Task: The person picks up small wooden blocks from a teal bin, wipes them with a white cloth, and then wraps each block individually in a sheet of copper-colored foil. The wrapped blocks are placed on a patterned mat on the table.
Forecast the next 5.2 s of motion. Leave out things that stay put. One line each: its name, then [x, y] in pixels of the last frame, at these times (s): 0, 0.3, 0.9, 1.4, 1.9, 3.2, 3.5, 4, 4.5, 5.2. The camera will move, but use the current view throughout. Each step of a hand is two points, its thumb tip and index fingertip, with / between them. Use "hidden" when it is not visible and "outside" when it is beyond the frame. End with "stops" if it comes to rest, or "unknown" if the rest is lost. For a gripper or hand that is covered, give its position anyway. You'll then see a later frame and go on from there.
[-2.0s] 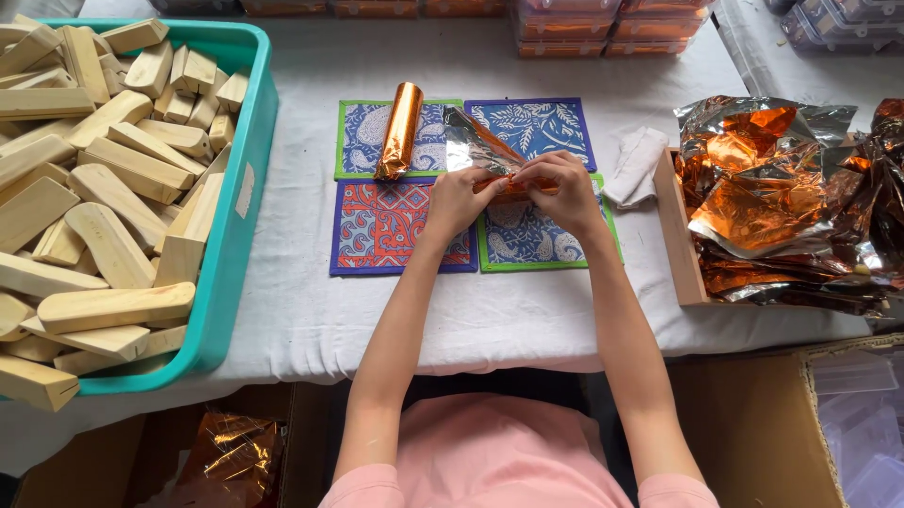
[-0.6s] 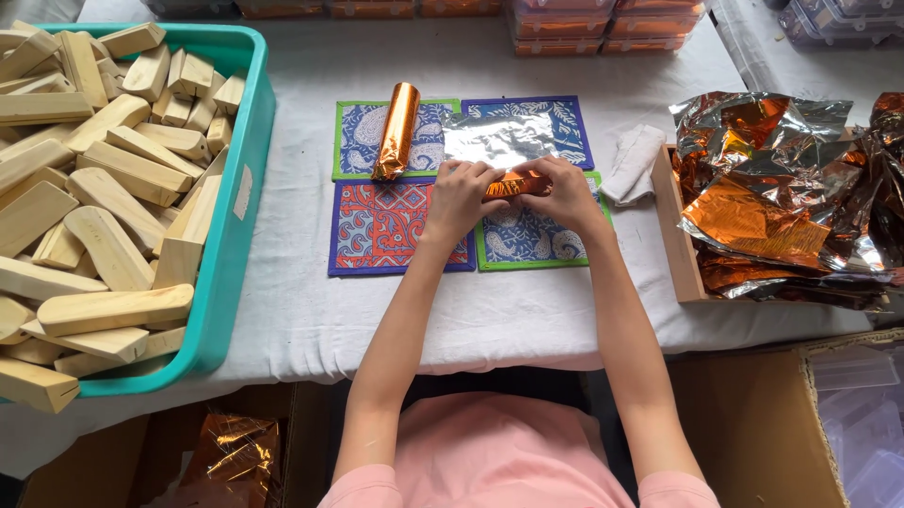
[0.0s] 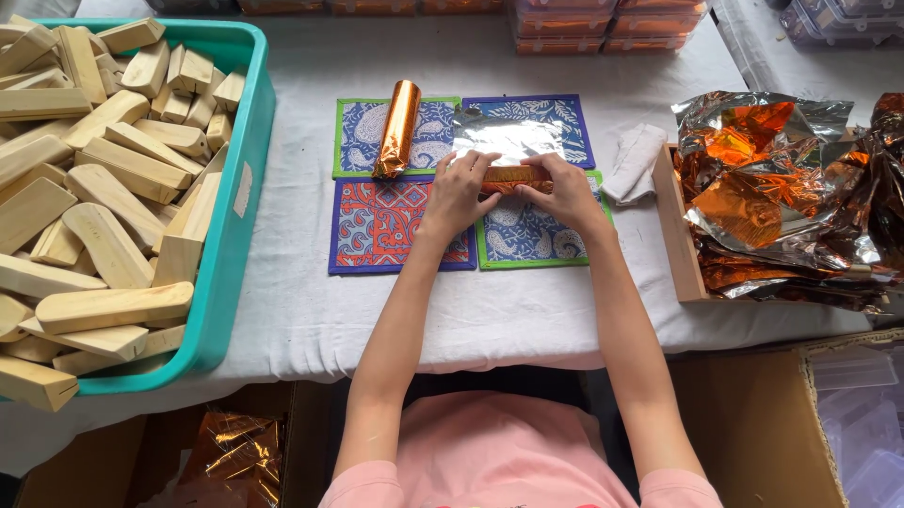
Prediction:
copper foil-wrapped wooden block: [511, 174] [512, 178] [513, 182] [513, 183] [509, 180] [524, 149] [531, 147] [541, 148] [508, 178] [513, 184]
left hand: [498, 197]/[497, 154] [498, 201]/[494, 156] [501, 200]/[490, 177] [498, 204]/[485, 155] [503, 197]/[482, 182] [509, 189]/[493, 167] [514, 172]/[515, 163] [517, 173]/[535, 169] [508, 179]/[478, 119] [503, 203]/[486, 180]
right hand: [518, 192]/[525, 164] [519, 205]/[523, 168] [522, 204]/[529, 179] [525, 195]/[536, 181] [525, 179]/[528, 160] [553, 148]/[583, 112] [547, 156]/[536, 135] [557, 149]/[534, 142] [529, 179]/[528, 170] [528, 183]/[533, 176]

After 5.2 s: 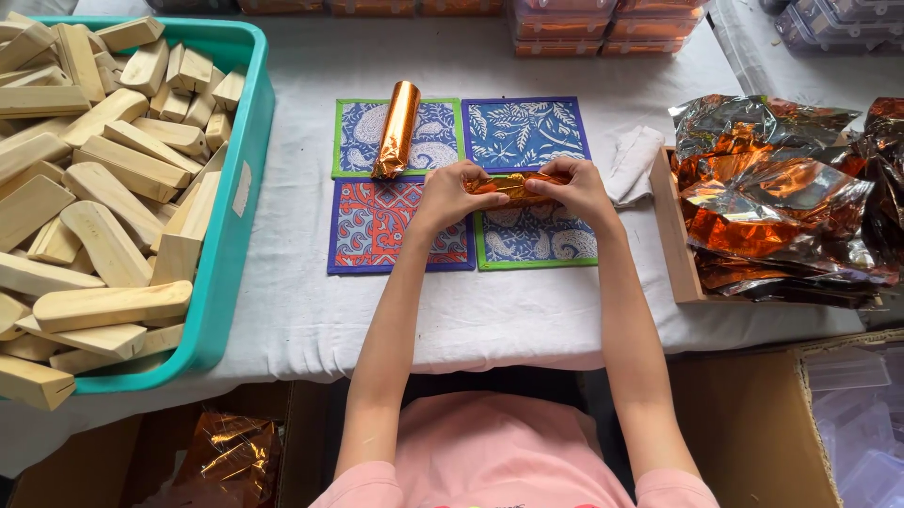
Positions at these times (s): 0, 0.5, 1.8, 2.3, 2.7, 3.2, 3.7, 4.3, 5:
copper foil-wrapped wooden block: [514, 186] [519, 186] [537, 165] [531, 168] [524, 167] [522, 158] [511, 162] [503, 173] [491, 139]
left hand: [504, 205]/[487, 182] [517, 188]/[505, 175] [521, 197]/[507, 168] [520, 198]/[503, 173] [516, 179]/[511, 169] [514, 174]/[508, 163] [501, 183]/[496, 156] [504, 187]/[500, 157] [474, 159]/[414, 108]
right hand: [528, 185]/[534, 178] [530, 183]/[535, 177] [606, 129]/[591, 126] [585, 135]/[582, 139] [540, 157]/[527, 150] [534, 157]/[522, 156] [521, 169]/[555, 119] [509, 189]/[506, 158] [483, 169]/[491, 146]

